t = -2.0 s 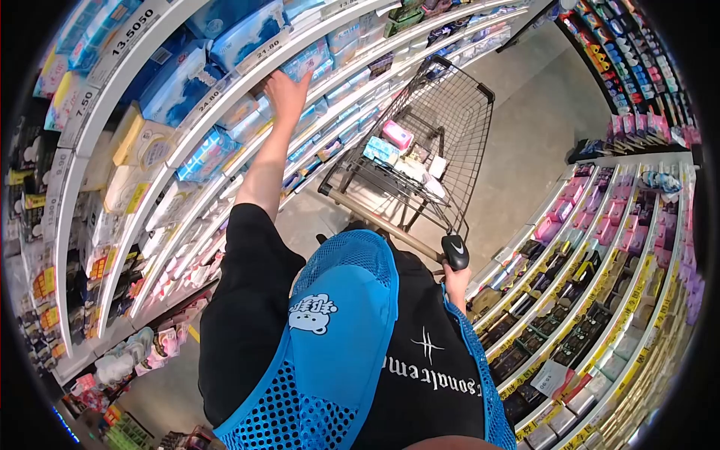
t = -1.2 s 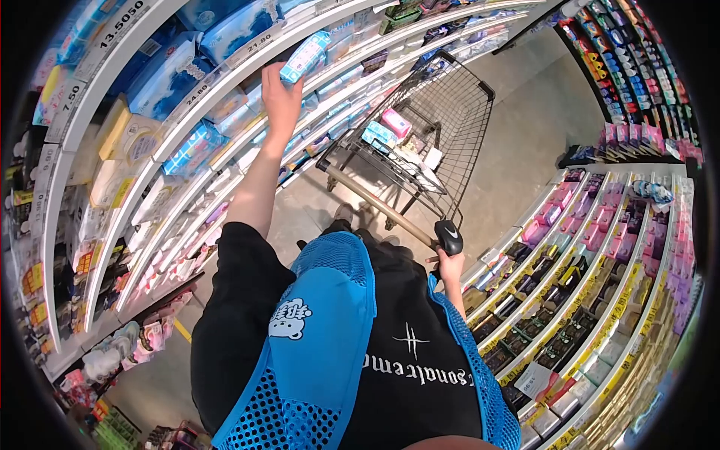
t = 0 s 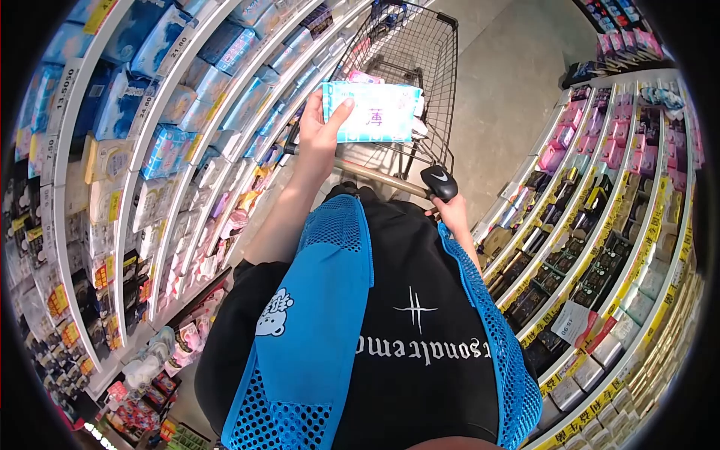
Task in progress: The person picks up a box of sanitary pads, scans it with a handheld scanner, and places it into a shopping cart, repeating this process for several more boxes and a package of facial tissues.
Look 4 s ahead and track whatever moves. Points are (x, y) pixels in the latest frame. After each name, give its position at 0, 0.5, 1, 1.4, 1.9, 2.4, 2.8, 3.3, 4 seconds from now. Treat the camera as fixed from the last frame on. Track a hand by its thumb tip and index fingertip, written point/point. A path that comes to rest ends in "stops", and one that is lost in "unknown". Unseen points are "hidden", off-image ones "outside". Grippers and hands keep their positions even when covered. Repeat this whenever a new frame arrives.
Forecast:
light blue sanitary pad pack: (372, 111) (373, 123) (391, 135) (394, 138) (380, 73) (378, 87) (379, 86) (378, 105) (396, 99)
left hand: (348, 100)/(343, 91) (346, 125)/(351, 122) (368, 131)/(369, 131) (381, 146)/(378, 139) (372, 89)/(362, 71) (369, 84)/(356, 72) (371, 82)/(361, 71) (369, 108)/(377, 95) (368, 126)/(363, 111)
right hand: (433, 198)/(433, 197) (439, 193)/(447, 185) (429, 191)/(435, 180) (437, 190)/(445, 188) stops

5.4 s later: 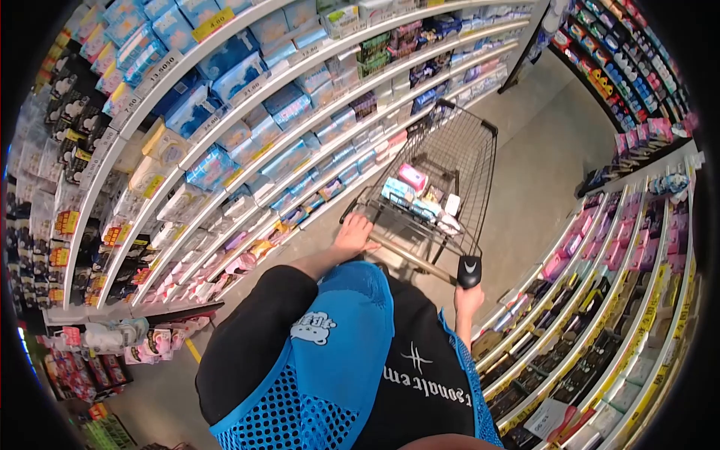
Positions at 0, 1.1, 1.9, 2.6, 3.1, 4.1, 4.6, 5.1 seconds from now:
white and pink sanitary pad box: (375, 11) (375, 11) (375, 11) (375, 11) (375, 11) (375, 11) (375, 11) outside
black handheld barcode scanner: (469, 271) (473, 255) (491, 220) (509, 193) (512, 169) (481, 130) (482, 138) (483, 140)
black wire shopping cart: (436, 186) (451, 178) (465, 152) (480, 135) (489, 123) (491, 111) stops
left hand: (380, 245)/(370, 226) (399, 233)/(388, 217) (413, 188)/(417, 178) (426, 161)/(443, 154) (447, 148)/(453, 142) (422, 60)/(413, 43) outside outside
right hand: (461, 282)/(470, 280) (462, 263)/(462, 264) (483, 226)/(481, 227) (500, 199)/(499, 200) (505, 174)/(504, 175) (479, 136)/(483, 139) (478, 146)/(486, 148) (479, 148)/(485, 151)

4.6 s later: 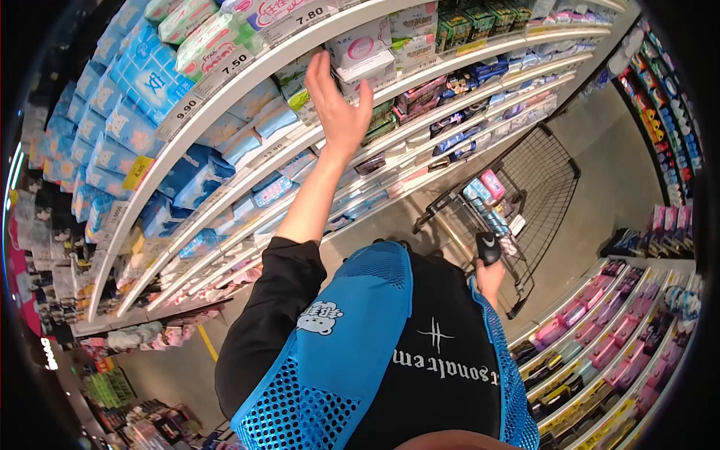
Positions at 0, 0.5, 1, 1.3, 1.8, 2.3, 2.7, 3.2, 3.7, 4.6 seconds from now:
white and pink sanitary pad box: (360, 45) (358, 44) (364, 46) (368, 46) (369, 42) (367, 43) (374, 66) (417, 130) (441, 196) hidden
left hand: (366, 81)/(329, 55) (374, 47)/(323, 31) (380, 49)/(323, 28) (386, 51)/(334, 27) (384, 42)/(333, 31) (386, 51)/(327, 26) (402, 92)/(344, 58) (426, 163)/(386, 108) (426, 183)/(443, 185) unknown

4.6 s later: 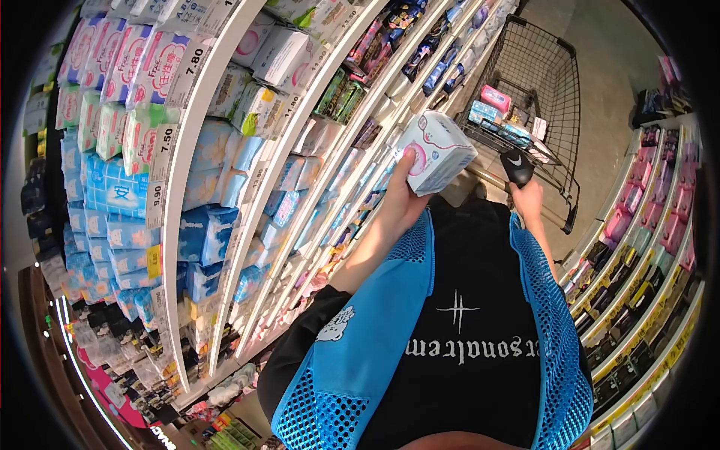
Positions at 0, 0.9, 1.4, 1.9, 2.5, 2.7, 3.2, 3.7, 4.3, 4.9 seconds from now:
white and pink sanitary pad box: hidden (440, 151) (435, 150) (429, 142) (441, 138) (459, 134) (485, 88) (493, 108) (518, 81) (518, 81)
black handheld barcode scanner: (518, 166) (518, 166) (517, 166) (506, 168) (506, 168) (534, 172) (549, 190) (549, 191) (549, 191) (553, 184)
right hand: (512, 183)/(518, 181) (513, 184)/(520, 180) (511, 183)/(518, 181) (498, 188)/(505, 179) (499, 189)/(504, 184) (526, 190)/(530, 189) (541, 198)/(538, 195) (541, 201)/(537, 196) (540, 203)/(537, 197) (544, 196)/(542, 188)

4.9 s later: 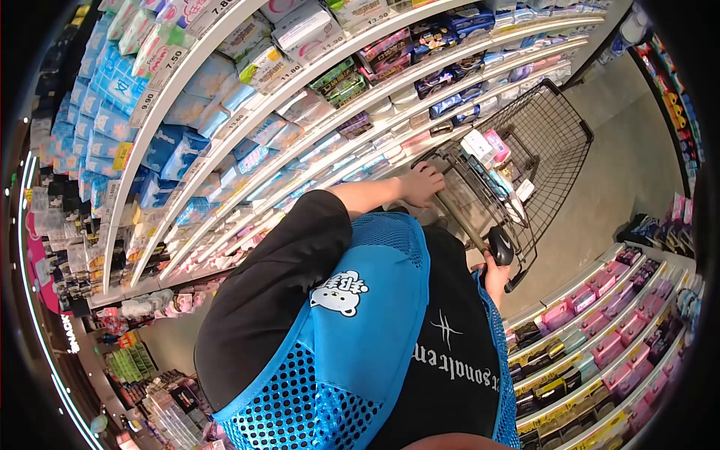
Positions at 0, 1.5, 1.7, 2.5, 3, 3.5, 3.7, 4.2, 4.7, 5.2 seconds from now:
white and green ABC pad pack: outside outside outside outside outside outside outside outside (430, 50) (483, 111)
black handheld barcode scanner: (501, 246) (550, 237) (556, 238) (557, 238) (557, 238) (557, 236) (558, 236) (557, 229) (557, 226) (555, 211)
black wire shopping cart: (515, 174) (549, 169) (552, 170) (555, 165) (550, 157) (545, 148) (546, 149) (541, 145) (543, 146) (541, 138)
left hand: (431, 206)/(441, 188) (482, 211)/(495, 181) (499, 173)/(502, 136) outside outside outside outside (366, 12)/outside (420, 52)/(404, 30) (461, 89)/(484, 100)
right hand: (486, 253)/(489, 245) (540, 243)/(538, 241) (545, 242)/(543, 241) (546, 241)/(544, 241) (546, 243)/(544, 239) (547, 238)/(546, 236) (547, 239)/(545, 237) (548, 233)/(543, 234) (548, 230)/(543, 231) (543, 214)/(541, 215)

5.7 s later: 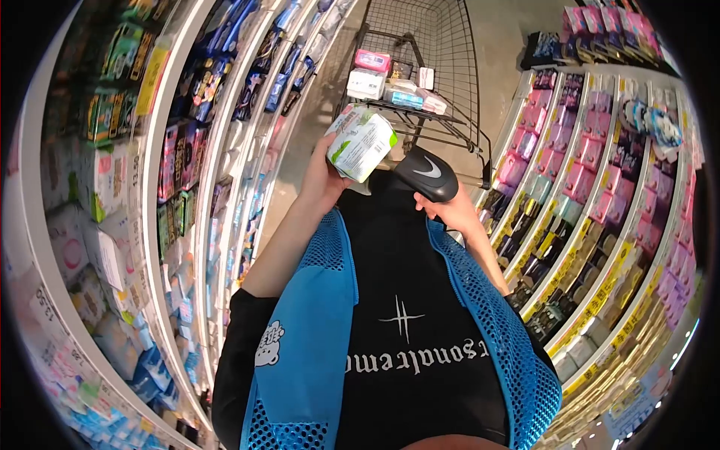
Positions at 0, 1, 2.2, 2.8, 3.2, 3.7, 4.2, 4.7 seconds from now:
white and green ABC pad pack: (360, 143) (451, 99) (441, 104) stops
black handheld barcode scanner: (428, 174) (476, 165) stops
black wire shopping cart: (414, 81) (450, 83) (431, 73) (428, 85) (433, 81) (430, 83) stops
left hand: (332, 133)/(352, 130) (447, 111)/(450, 96) (400, 174)/(380, 165) (398, 178)/(379, 167) (401, 175)/(380, 161) (397, 174)/(384, 158) (264, 134)/(224, 121) (127, 124)/(72, 149)
right hand: (415, 196)/(419, 193) (471, 178)/(468, 176) stops

